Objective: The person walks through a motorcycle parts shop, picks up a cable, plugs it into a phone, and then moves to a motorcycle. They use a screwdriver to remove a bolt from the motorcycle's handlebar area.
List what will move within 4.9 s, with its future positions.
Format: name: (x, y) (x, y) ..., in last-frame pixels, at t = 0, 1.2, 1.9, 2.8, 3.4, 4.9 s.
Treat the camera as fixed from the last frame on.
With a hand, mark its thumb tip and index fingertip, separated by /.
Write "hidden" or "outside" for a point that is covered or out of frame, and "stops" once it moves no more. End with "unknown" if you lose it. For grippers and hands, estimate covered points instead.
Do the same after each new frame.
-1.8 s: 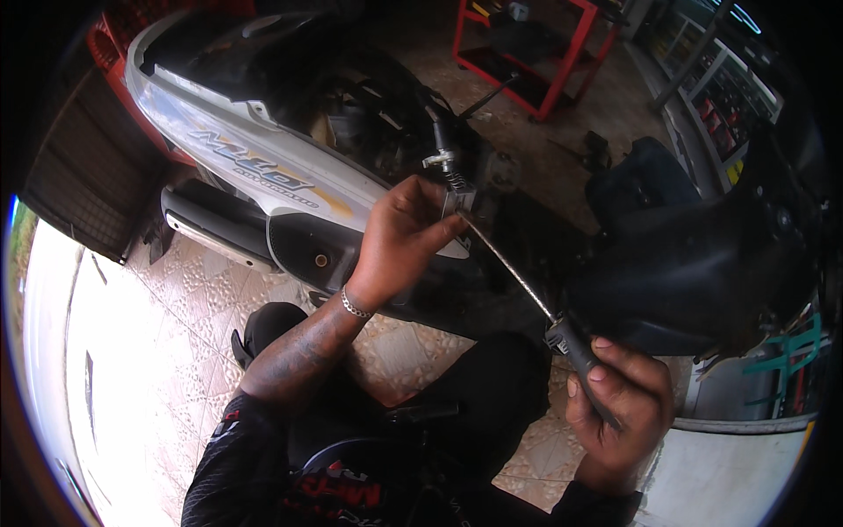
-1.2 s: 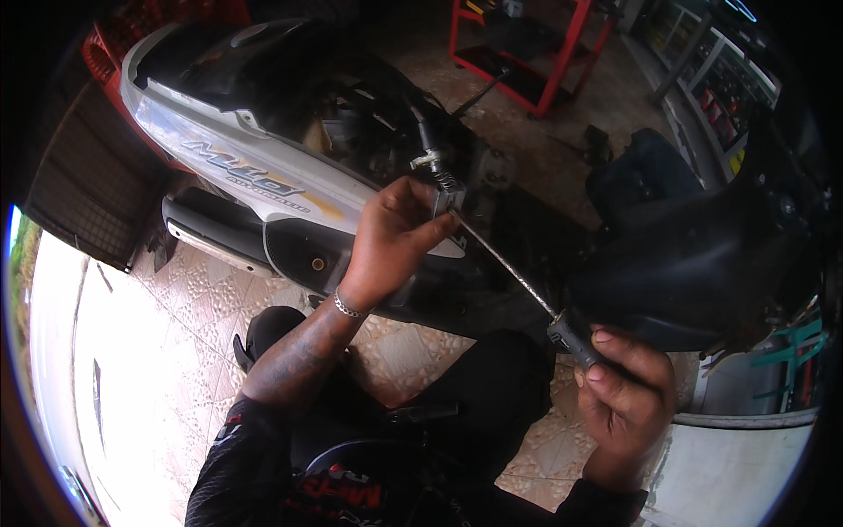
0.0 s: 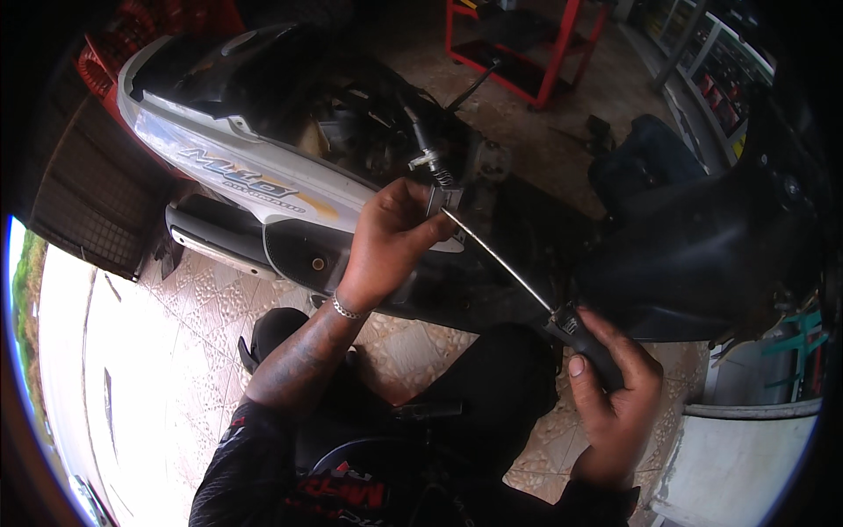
long screwdriver with black handle: (553, 311) (610, 253) (471, 112) (488, 119) (489, 127) (534, 333)
left hand: (449, 219)/(440, 204) (446, 216)/(436, 202) (446, 216)/(441, 202) (421, 173)/(461, 179) (423, 174)/(464, 176) (428, 176)/(468, 183)
right hand: (577, 354)/(594, 310) (625, 302)/(609, 275) (443, 185)/(462, 158) (453, 194)/(472, 166) (451, 184)/(462, 162) (545, 368)/(555, 319)

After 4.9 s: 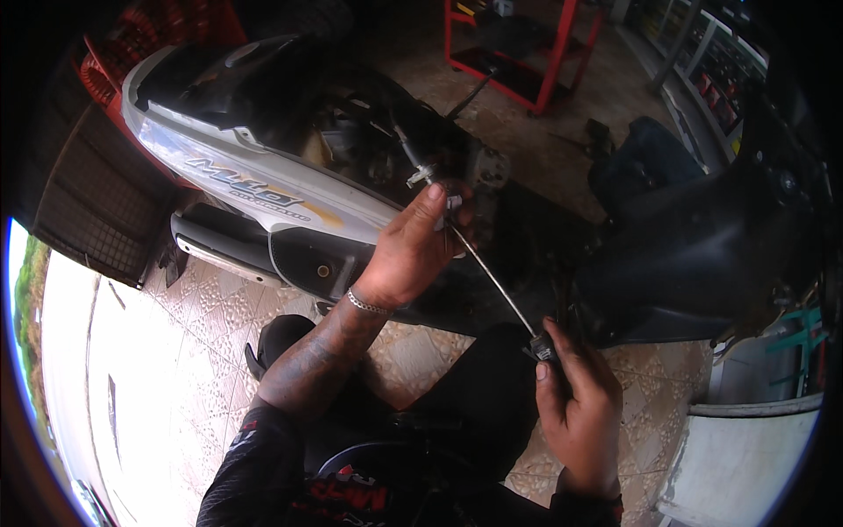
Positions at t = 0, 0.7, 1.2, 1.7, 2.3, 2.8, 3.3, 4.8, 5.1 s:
long screwdriver with black handle: (535, 335) (523, 327) (532, 335) (521, 328) (518, 321) (513, 319) (514, 315) (534, 319) (538, 322)
left hand: (429, 184)/(468, 190) (420, 177)/(457, 170) (422, 183)/(461, 186) (421, 185)/(454, 189) (419, 183)/(453, 188) (421, 185)/(449, 185) (417, 180)/(448, 167) (416, 182)/(452, 185) (413, 182)/(453, 188)
right hand: (546, 368)/(554, 320) (529, 359)/(541, 314) (541, 366)/(551, 324) (529, 361)/(539, 318) (530, 352)/(535, 313) (521, 351)/(529, 309) (521, 346)/(524, 310) (549, 341)/(549, 310) (559, 344)/(559, 311)

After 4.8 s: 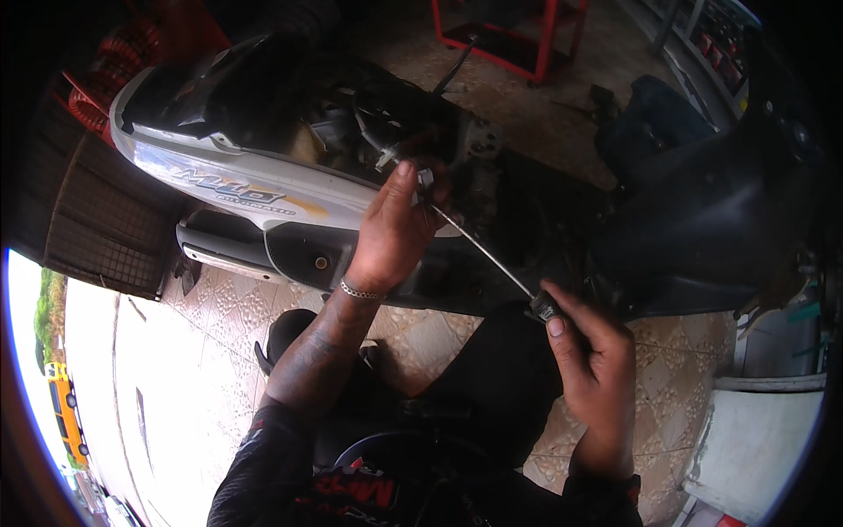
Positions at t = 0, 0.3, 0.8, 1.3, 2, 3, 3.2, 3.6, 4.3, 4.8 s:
long screwdriver with black handle: (535, 298) (539, 301) (629, 351) (568, 414) (552, 419) stops
carburetor throttle slide with needle, spring and cable: (424, 182) (423, 182) (420, 179) (423, 185) (425, 189) (418, 160) (398, 157) (403, 177) (415, 182) (399, 182)
left hand: (397, 162)/(437, 160) (393, 163)/(438, 164) (390, 161)/(438, 162) (393, 163)/(445, 159) (398, 164)/(444, 170) (407, 177)/(418, 151) (393, 173)/(401, 150) (393, 190)/(402, 167) (406, 193)/(417, 175) (395, 198)/(402, 182)
right hand: (553, 322)/(551, 286) (564, 324)/(562, 287) (616, 367)/(622, 359) (565, 412)/(564, 424) (552, 269)/(563, 225) (426, 103)/(420, 99) (436, 102)/(424, 98) (437, 141)/(425, 129) (452, 192)/(444, 160) (437, 189)/(395, 147)

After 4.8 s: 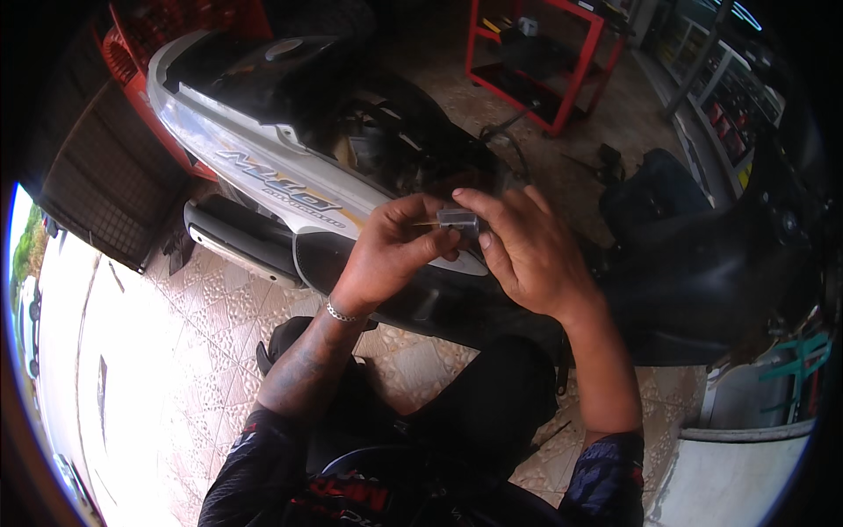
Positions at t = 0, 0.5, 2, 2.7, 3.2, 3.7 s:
carburetor throttle slide with needle, spring and cable: (458, 221) (456, 230) (461, 248) (472, 238) (486, 247) (494, 251)
left hand: (451, 235)/(457, 220) (451, 242)/(457, 224) (459, 257)/(461, 239) (459, 250)/(467, 233) (467, 247)/(475, 251) (471, 252)/(478, 260)
right hand: (491, 235)/(467, 191) (477, 254)/(457, 208) (468, 263)/(440, 227) (464, 258)/(460, 214) (465, 257)/(479, 215) (472, 264)/(485, 218)

